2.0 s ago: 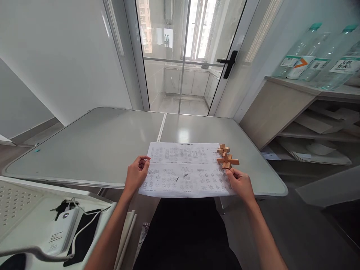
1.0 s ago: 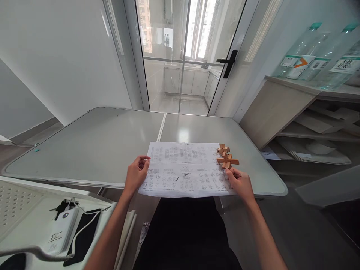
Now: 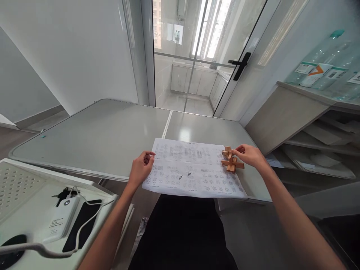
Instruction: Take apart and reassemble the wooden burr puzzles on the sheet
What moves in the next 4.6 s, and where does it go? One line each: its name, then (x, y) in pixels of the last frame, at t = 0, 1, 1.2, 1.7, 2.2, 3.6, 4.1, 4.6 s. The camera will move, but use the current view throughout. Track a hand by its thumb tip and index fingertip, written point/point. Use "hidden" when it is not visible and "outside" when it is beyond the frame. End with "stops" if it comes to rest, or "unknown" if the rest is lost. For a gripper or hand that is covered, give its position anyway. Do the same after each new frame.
light wooden block burr puzzle: (228, 152) (192, 173) (194, 175) (198, 181) (192, 174) (187, 171) stops
left hand: (154, 156)/(155, 157) (198, 191)/(195, 162) (201, 189)/(199, 166) (201, 194)/(205, 173) (198, 189)/(196, 168) (194, 185)/(189, 171) stops
right hand: (232, 151)/(237, 153) (202, 174)/(198, 171) (204, 178)/(200, 174) (204, 181)/(205, 183) (201, 176)/(199, 173) (194, 175)/(196, 172) (196, 176)/(196, 173) (194, 177)/(193, 173)

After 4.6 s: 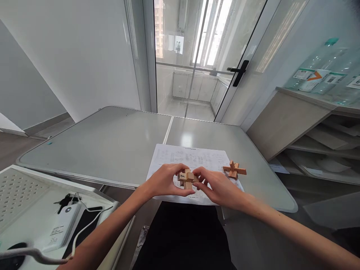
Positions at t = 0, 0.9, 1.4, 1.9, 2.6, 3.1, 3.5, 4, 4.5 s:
light wooden block burr puzzle: (187, 178) (183, 160) (180, 157) (180, 152) (178, 154) (177, 153) (176, 150) (177, 153) (179, 154)
left hand: (194, 193)/(190, 176) (194, 170)/(191, 162) (188, 165)/(187, 153) (182, 155)/(182, 146) (176, 147)/(178, 151) (180, 150)/(180, 153) (181, 153)/(181, 159) (179, 153)/(175, 157) (178, 157)/(174, 164)
right hand: (195, 183)/(194, 180) (187, 161)/(187, 159) (184, 160)/(181, 156) (184, 152)/(184, 145) (186, 156)/(185, 154) (180, 147)/(180, 150) (180, 146)/(182, 149) (184, 146)/(186, 156) (192, 152)/(193, 153)

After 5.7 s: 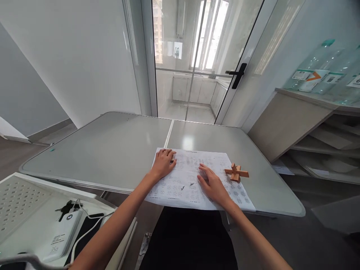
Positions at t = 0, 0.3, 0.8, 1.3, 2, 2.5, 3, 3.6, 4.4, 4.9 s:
brown wooden cross puzzle: (236, 173) (236, 173) (236, 173) (236, 173) (236, 173) (236, 173) (237, 173) (218, 165) (194, 184) (191, 187)
left hand: (175, 160)/(177, 154) (176, 165)/(179, 156) (187, 178)/(186, 182) (186, 176)/(185, 181) (185, 176)/(184, 180) (185, 176)/(184, 180) (185, 176)/(184, 181) (185, 176)/(184, 181) (194, 204)/(190, 165) (195, 205)/(196, 175)
right hand: (200, 176)/(197, 169) (202, 175)/(198, 169) (205, 171)/(203, 173) (206, 172)/(203, 173) (206, 172)/(203, 174) (211, 170)/(217, 159) (219, 169)/(238, 159) (213, 169)/(213, 170) (200, 187)/(205, 194) (199, 189)/(197, 189)

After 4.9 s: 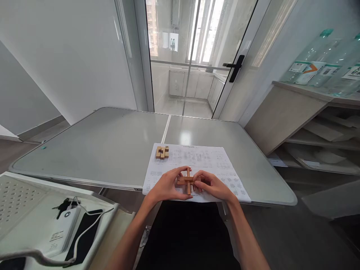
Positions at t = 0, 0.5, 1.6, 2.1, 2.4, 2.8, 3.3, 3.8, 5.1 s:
left hand: (192, 198)/(193, 169) (191, 197)/(190, 172) (192, 195)/(187, 163) (193, 192)/(189, 168) (192, 188)/(187, 164) (191, 182)/(189, 177) (184, 172)/(186, 181) (185, 173)/(187, 170) (192, 190)/(188, 166)
right hand: (196, 183)/(194, 183) (193, 182)/(193, 179) (193, 178)/(190, 177) (196, 172)/(193, 179) (198, 171)/(195, 181) (198, 171)/(196, 179) (199, 170)/(196, 178) (197, 171)/(195, 176) (194, 177)/(195, 180)

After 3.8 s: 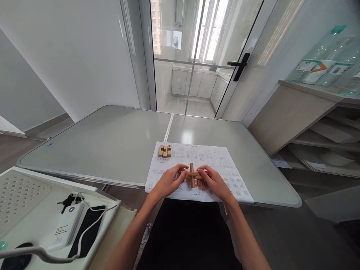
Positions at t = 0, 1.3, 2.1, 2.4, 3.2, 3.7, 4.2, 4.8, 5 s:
left hand: (187, 171)/(190, 169) (195, 189)/(190, 164) (187, 171)/(190, 165) (194, 186)/(191, 165) (193, 182)/(189, 165) (192, 185)/(190, 165) (189, 179)/(188, 167) (186, 177)/(188, 166) (185, 177)/(188, 166)
right hand: (200, 170)/(198, 175) (197, 176)/(197, 179) (195, 178)/(195, 180) (195, 178)/(195, 179) (195, 181)/(194, 181) (196, 180)/(195, 180) (198, 177)/(197, 180) (201, 174)/(198, 178) (206, 167)/(203, 171)

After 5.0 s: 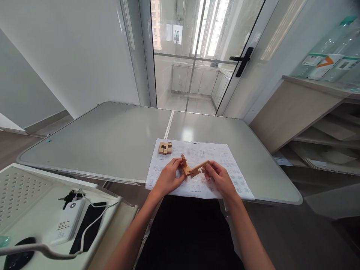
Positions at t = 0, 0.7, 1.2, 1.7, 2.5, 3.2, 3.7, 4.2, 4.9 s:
left hand: (186, 174)/(188, 163) (187, 173)/(188, 163) (186, 174)/(189, 162) (187, 174)/(189, 163) (187, 173)/(189, 165) (188, 175)/(189, 163) (195, 181)/(189, 167) (194, 180)/(190, 166) (192, 179)/(190, 164)
right hand: (207, 164)/(203, 168) (202, 164)/(201, 163) (201, 165)/(201, 159) (201, 165)/(200, 160) (182, 162)/(180, 159) (182, 163)/(182, 160) (183, 165)/(183, 162) (184, 165)/(183, 162) (182, 170)/(184, 162)

